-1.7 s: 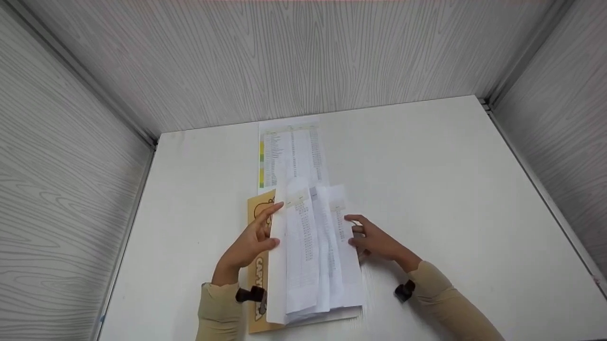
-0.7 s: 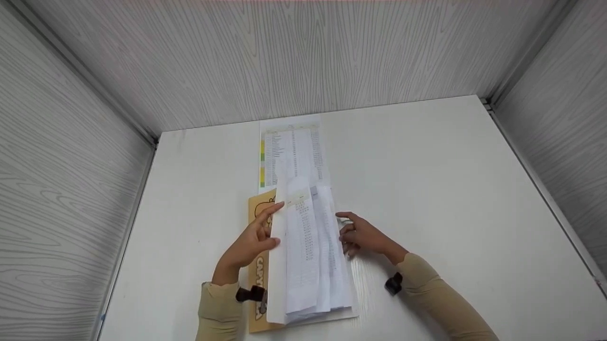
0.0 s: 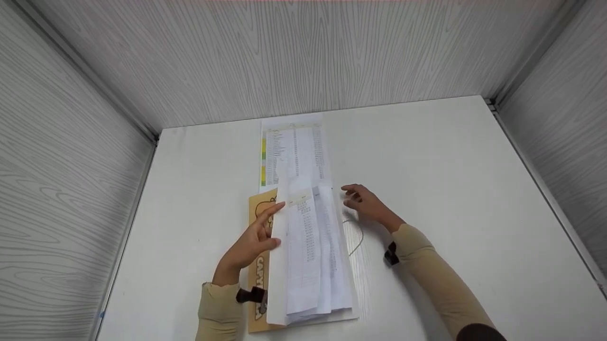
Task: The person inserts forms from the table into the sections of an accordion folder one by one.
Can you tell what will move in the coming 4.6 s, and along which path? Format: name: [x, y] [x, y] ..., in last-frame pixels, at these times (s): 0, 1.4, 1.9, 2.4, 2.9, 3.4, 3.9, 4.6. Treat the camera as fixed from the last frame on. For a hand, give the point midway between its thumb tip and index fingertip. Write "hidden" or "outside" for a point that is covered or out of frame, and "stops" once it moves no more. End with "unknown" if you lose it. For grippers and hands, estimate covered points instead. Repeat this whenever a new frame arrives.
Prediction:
printed paper form: [295, 152] [316, 150] [347, 152] [370, 163] [382, 183] [396, 200] stops
right hand: [339, 191] [347, 171] [380, 175] [405, 187] [421, 209] [434, 226] [415, 195] [412, 190]

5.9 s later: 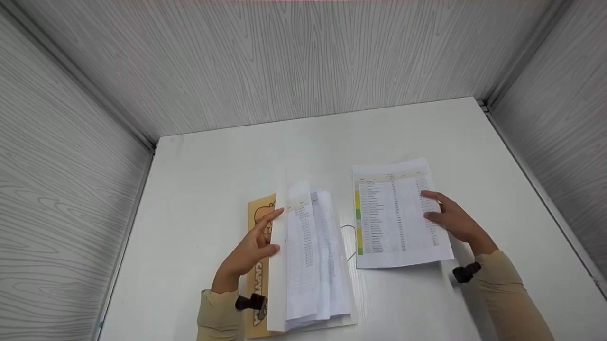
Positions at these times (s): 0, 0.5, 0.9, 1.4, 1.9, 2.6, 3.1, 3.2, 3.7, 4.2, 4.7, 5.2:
yellow cartoon accordion folder: [299, 262] [297, 261] [298, 259] [305, 257] [304, 271] [307, 269] [311, 279] stops
printed paper form: [398, 214] [403, 208] [398, 196] [397, 192] [397, 192] [393, 184] [394, 183] [394, 182] [385, 190] [377, 211] [378, 228] [380, 223]
right hand: [418, 199] [426, 193] [425, 183] [425, 182] [424, 182] [419, 175] [419, 177] [417, 175] [409, 181] [401, 199] [399, 213] [404, 209]

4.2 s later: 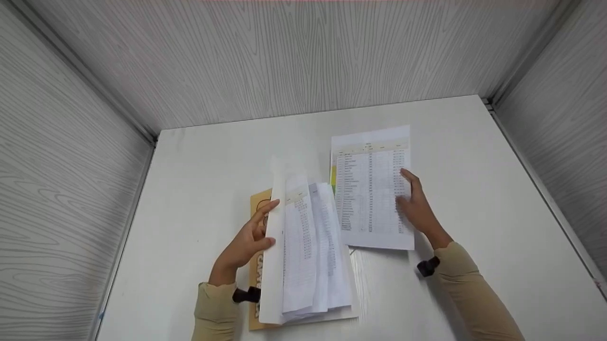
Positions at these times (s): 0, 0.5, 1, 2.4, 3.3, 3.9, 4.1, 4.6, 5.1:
printed paper form: [372, 189] [371, 205] [373, 201] [371, 205] [369, 230] [362, 238] [358, 238] [357, 240] [352, 244]
right hand: [396, 178] [392, 192] [397, 189] [394, 195] [395, 214] [384, 221] [380, 222] [379, 223] [368, 222]

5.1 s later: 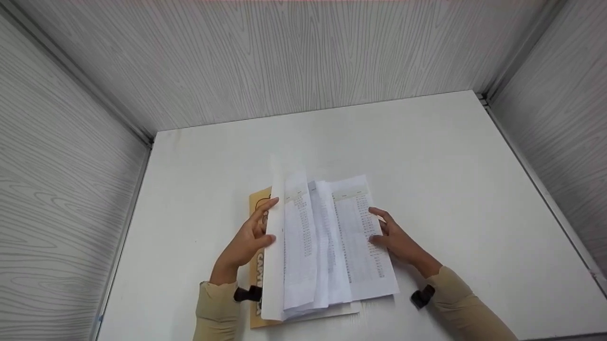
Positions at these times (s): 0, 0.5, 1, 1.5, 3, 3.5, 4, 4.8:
right hand: [365, 218] [360, 212] [356, 210] [350, 209] [347, 213] [340, 216] [338, 216] [336, 219]

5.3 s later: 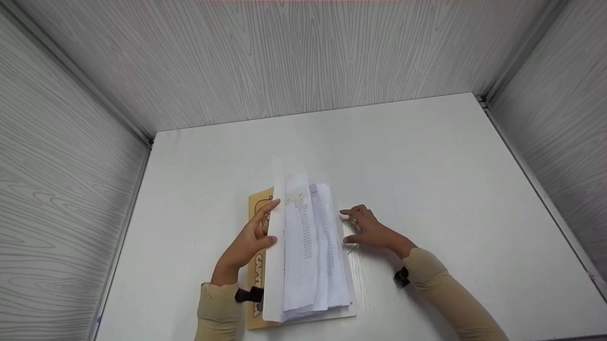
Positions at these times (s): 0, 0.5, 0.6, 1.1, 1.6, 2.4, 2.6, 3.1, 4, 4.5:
left hand: [275, 215] [278, 215] [279, 215] [289, 215] [300, 219] [318, 225] [323, 226] [331, 229] [326, 234] [321, 235]

